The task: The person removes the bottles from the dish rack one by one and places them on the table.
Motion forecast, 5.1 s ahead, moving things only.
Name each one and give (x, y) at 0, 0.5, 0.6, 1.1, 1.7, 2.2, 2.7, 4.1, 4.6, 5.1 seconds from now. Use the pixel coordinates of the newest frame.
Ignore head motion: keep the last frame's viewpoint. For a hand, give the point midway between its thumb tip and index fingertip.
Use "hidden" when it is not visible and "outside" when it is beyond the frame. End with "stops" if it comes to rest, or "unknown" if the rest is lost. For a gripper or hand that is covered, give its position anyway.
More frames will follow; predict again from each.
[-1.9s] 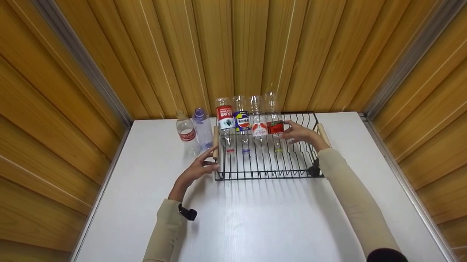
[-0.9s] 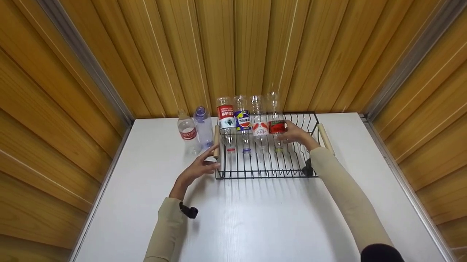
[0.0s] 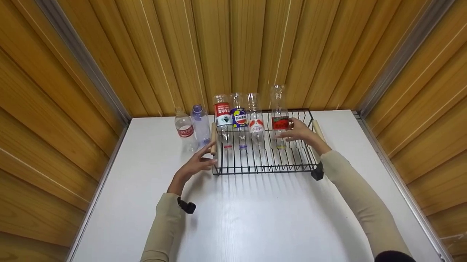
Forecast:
clear bottle with red label and yellow neck ring: (279, 118) (279, 120) (276, 121) (261, 133) (251, 149) (251, 151) (251, 153) (210, 129) (189, 133) (181, 137)
left hand: (220, 153) (220, 154) (220, 154) (220, 154) (220, 151) (237, 153) (239, 159) (203, 147) (195, 150) (189, 154)
right hand: (285, 131) (286, 133) (286, 133) (281, 141) (276, 150) (274, 152) (274, 153) (322, 135) (325, 138) (325, 140)

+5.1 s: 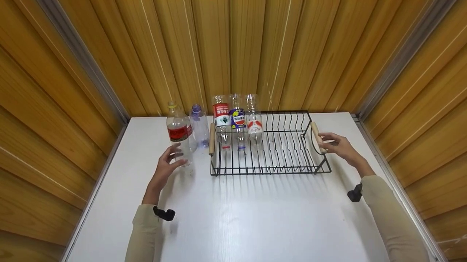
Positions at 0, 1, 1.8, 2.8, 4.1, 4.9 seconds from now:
clear bottle with red label and yellow neck ring: (180, 137) (169, 143) (168, 135) stops
left hand: (187, 154) (176, 157) (175, 147) (171, 161) (213, 154) (219, 155)
right hand: (323, 142) (324, 143) (325, 143) (324, 142) (324, 141) (322, 129)

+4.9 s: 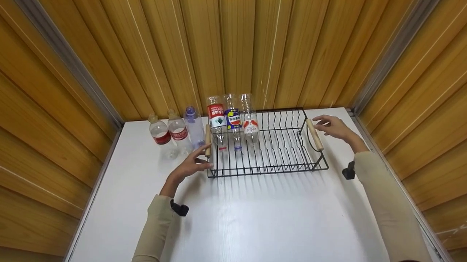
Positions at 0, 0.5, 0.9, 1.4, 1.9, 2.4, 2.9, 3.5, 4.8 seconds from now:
clear bottle with white and red label: (250, 123) (250, 123) (250, 123) (249, 122) (250, 122) (256, 120) (261, 118) (259, 116) (252, 136)
right hand: (318, 126) (286, 126) (270, 129) (260, 129) (259, 129) (264, 128) (269, 127) (272, 125) (275, 134)

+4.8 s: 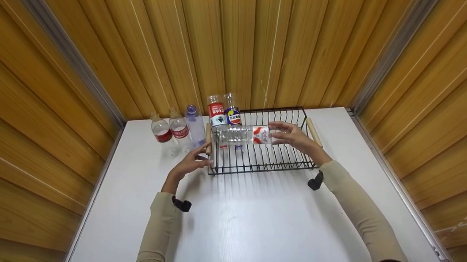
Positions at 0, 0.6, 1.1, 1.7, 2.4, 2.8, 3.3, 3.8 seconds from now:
clear bottle with white and red label: (252, 135) (253, 140) (251, 147) (247, 149) (221, 140) (199, 140) (176, 142) (151, 149)
left hand: (215, 153) (216, 142) (234, 151) (236, 156) (211, 151) (193, 153) (175, 156) (159, 164)
right hand: (274, 133) (276, 138) (273, 142) (270, 141) (312, 128) (319, 136) stops

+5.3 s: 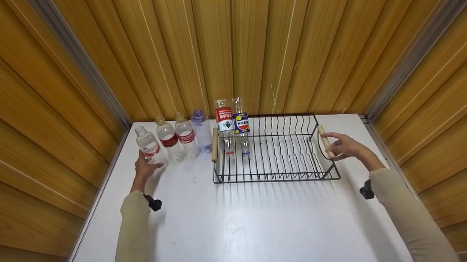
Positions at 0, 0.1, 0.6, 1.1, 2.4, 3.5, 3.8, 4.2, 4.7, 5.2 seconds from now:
clear Pepsi bottle with blue label: (242, 127) (242, 127) (242, 127) (242, 127) (242, 127) (242, 125) (246, 124) (249, 121) (260, 127) (269, 128)
left hand: (158, 160) (158, 158) (159, 157) (162, 174) (221, 163) stops
right hand: (328, 145) (328, 144) (329, 145) (329, 144) (265, 132) (246, 137) (249, 136) (252, 133) (263, 139) (277, 140)

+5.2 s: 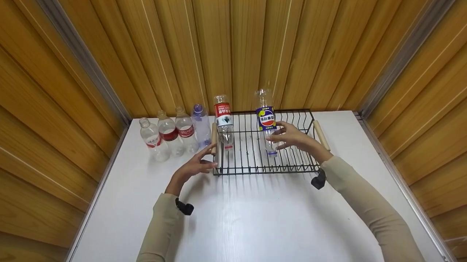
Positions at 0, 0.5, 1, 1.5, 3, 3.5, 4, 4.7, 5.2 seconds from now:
clear Pepsi bottle with blue label: (267, 122) (258, 126) (256, 141) (255, 146) (236, 146) (218, 146) (205, 147) (179, 145) (168, 149)
left hand: (221, 156) (221, 156) (221, 155) (226, 144) (226, 154) (209, 155) (198, 159) (181, 162) (171, 164)
right hand: (275, 134) (273, 135) (276, 140) (276, 145) (307, 135) (325, 135) (327, 142) stops

